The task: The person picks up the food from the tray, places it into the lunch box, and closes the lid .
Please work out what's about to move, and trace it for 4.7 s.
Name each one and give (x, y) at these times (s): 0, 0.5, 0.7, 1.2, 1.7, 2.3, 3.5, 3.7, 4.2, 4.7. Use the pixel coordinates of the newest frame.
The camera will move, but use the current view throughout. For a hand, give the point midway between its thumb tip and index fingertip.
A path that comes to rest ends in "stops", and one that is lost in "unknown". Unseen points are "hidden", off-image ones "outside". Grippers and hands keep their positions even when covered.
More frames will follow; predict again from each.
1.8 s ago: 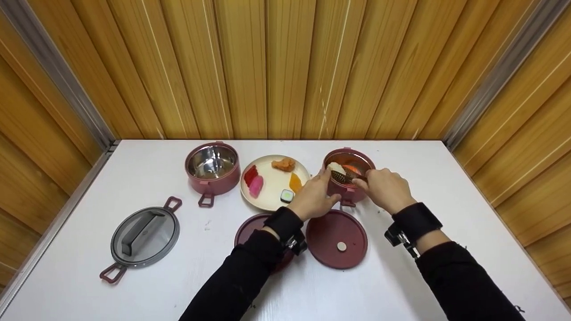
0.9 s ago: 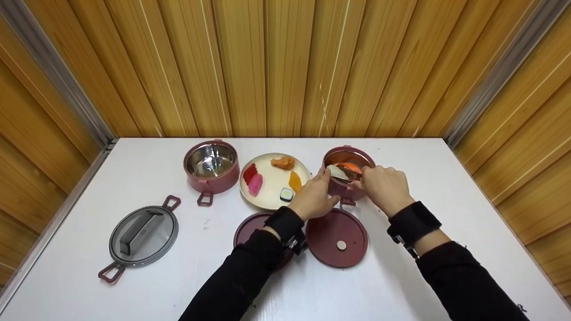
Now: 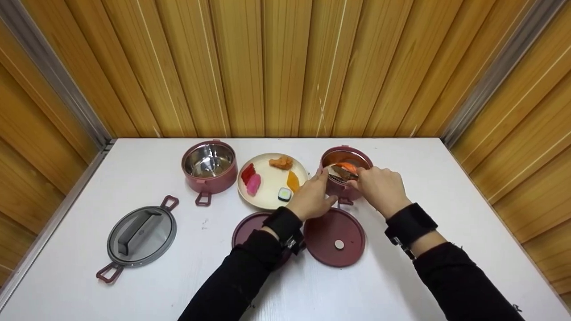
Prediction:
metal serving tongs: (344, 178) (350, 163) (348, 162) (332, 160) (317, 166) (289, 181) (285, 191) (280, 190) (271, 189) (272, 189)
left hand: (337, 184) (333, 179) (329, 175) (306, 164) (274, 168) (248, 186) (247, 191) stops
right hand: (361, 185) (370, 174) (367, 173) (353, 174) (337, 177) (308, 192) (305, 203) (297, 200) (285, 197) (288, 199)

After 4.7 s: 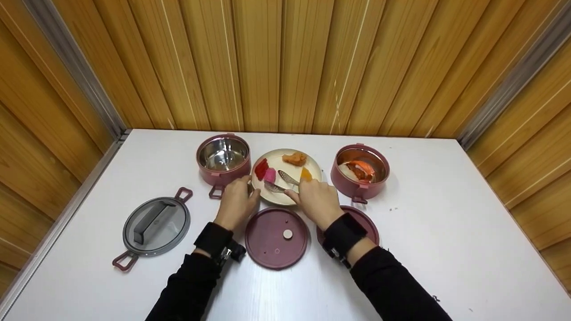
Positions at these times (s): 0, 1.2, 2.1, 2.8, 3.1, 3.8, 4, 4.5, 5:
metal serving tongs: (285, 185) (287, 177) (291, 176) (307, 174) (317, 173) (360, 168) (369, 170) (378, 175) (378, 176)
pink nigiri sushi: (270, 177) (277, 172) (282, 171) (294, 167) (302, 164) (344, 159) (357, 160) (366, 169) (368, 169)
left hand: (260, 186) (260, 186) (263, 183) (275, 175) (283, 174) (317, 171) (330, 168) (350, 173) (350, 174)
right hand: (301, 195) (302, 185) (308, 186) (322, 187) (332, 184) (377, 182) (389, 184) (396, 189) (398, 189)

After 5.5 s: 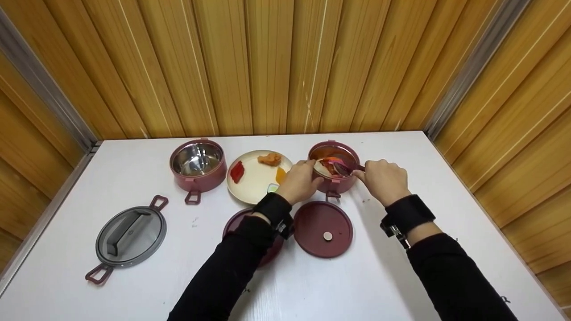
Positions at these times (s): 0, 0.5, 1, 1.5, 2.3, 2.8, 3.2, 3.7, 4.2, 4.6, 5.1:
metal serving tongs: (348, 169) (350, 165) (349, 165) (348, 164) (324, 162) (297, 178) (287, 189) stops
left hand: (323, 172) (324, 173) (322, 174) (320, 175) (283, 170) (250, 182) (242, 188) (242, 193) (229, 185) (196, 166) (183, 165)
right hand: (368, 178) (369, 175) (368, 176) (367, 176) (345, 175) (316, 188) (308, 199) (303, 199) stops

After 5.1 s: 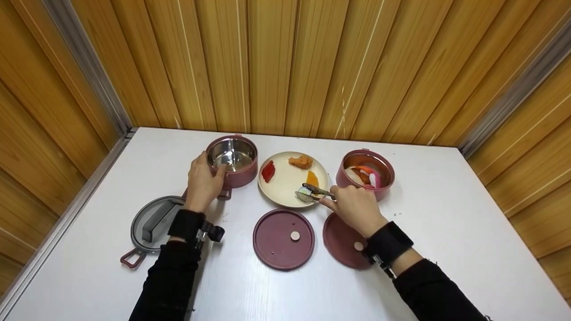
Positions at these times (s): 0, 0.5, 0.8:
metal serving tongs: (315, 194) (310, 187) (299, 179)
green-centered maki roll: (305, 193) (299, 185) (289, 176)
right hand: (334, 204) (328, 198) (320, 191)

